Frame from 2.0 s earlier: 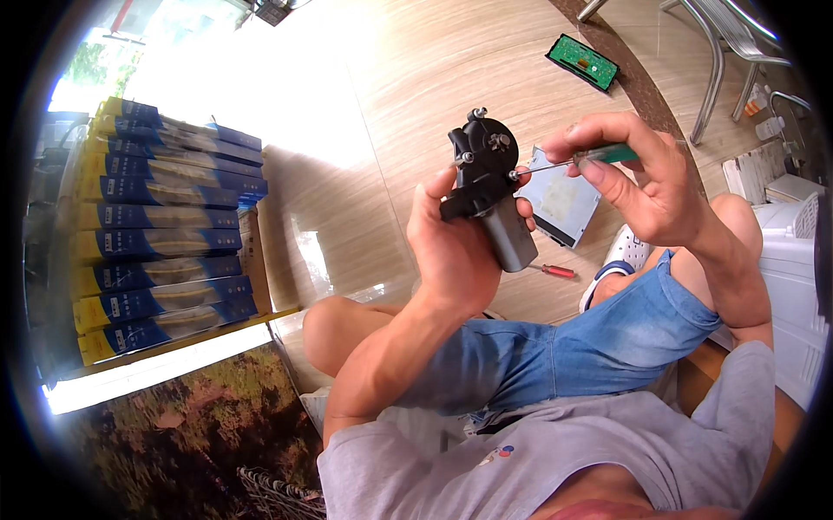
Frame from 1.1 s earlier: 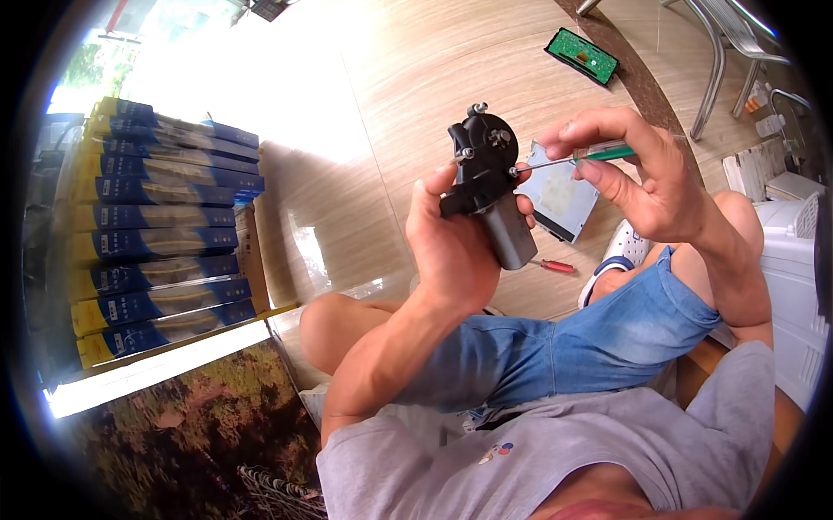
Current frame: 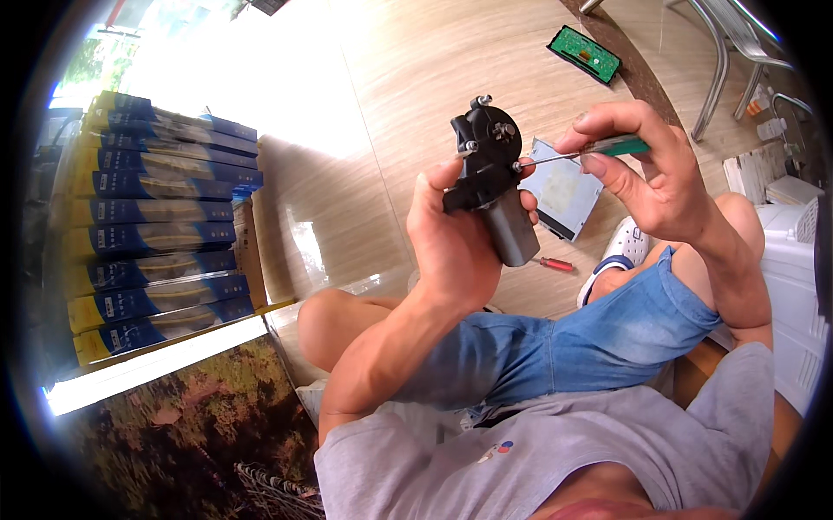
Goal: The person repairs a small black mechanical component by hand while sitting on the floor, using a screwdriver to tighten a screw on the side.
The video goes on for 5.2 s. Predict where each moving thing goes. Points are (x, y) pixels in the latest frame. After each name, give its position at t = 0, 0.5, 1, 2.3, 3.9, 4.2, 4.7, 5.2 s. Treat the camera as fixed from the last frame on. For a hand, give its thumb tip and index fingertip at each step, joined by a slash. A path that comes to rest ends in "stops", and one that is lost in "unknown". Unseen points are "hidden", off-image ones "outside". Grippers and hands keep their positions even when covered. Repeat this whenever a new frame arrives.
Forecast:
black gear motor with gray cylinder: (493, 181) (493, 183) (492, 181) (511, 188) stops
green-handled screwdriver: (588, 151) (583, 150) (585, 160) (609, 100) (607, 102) (609, 107) (605, 108) (596, 111)
left hand: (446, 157)/(509, 143) (449, 160)/(510, 144) (449, 163)/(508, 143) (469, 175)/(531, 153) (506, 187)/(522, 142) (513, 196)/(523, 145) stops
right hand: (584, 160)/(581, 129) (581, 159)/(579, 131) (587, 168)/(595, 157) (612, 111)/(608, 91) (624, 105)/(613, 73) (627, 100)/(612, 67) (618, 109)/(610, 85) (614, 121)/(598, 94)

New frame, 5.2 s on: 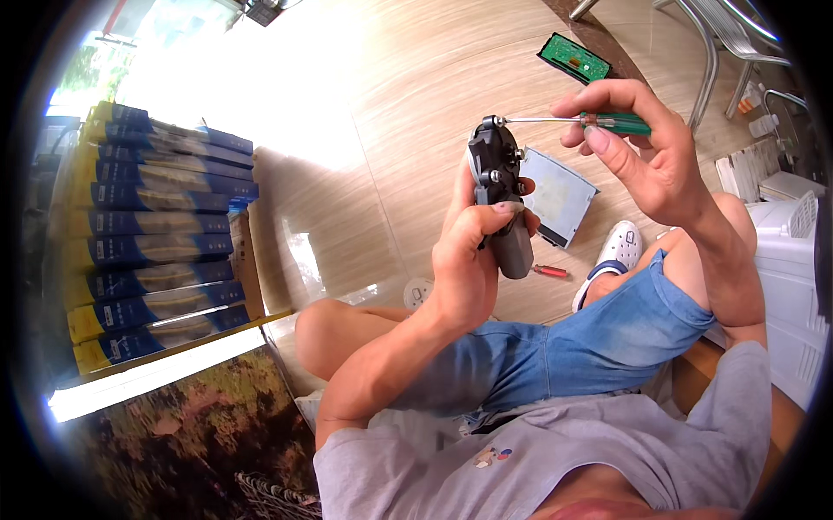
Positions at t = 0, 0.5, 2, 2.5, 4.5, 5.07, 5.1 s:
black gear motor with gray cylinder: (500, 195) (497, 193) (500, 194) (499, 195) (447, 135) (455, 128) (453, 128)
green-handled screwdriver: (581, 120) (579, 118) (581, 119) (578, 121) (547, 36) (560, 22) (570, 17)
left hand: (498, 204)/(509, 158) (498, 201)/(506, 154) (505, 205)/(506, 151) (502, 205)/(504, 154) (451, 154)/(457, 76) (476, 152)/(446, 61) (472, 156)/(439, 58)
right hand: (598, 129)/(582, 102) (584, 126)/(587, 111) (587, 119)/(588, 112) (579, 134)/(589, 119) (553, 45)/(553, 27) (564, 13)/outside (566, 9)/outside

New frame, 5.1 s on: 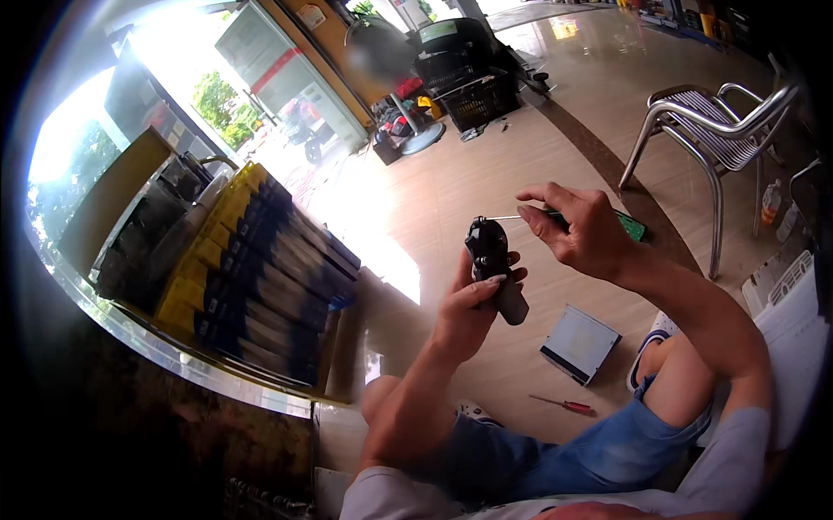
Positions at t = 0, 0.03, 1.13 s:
black gear motor with gray cylinder: (493, 268) (491, 267) (511, 287)
green-handled screwdriver: (531, 216) (532, 214) (546, 245)
left hand: (498, 278)/(496, 234) (494, 278)/(491, 232) (526, 281)/(513, 248)
right hand: (532, 211)/(529, 192) (529, 211)/(526, 191) (544, 247)/(536, 218)

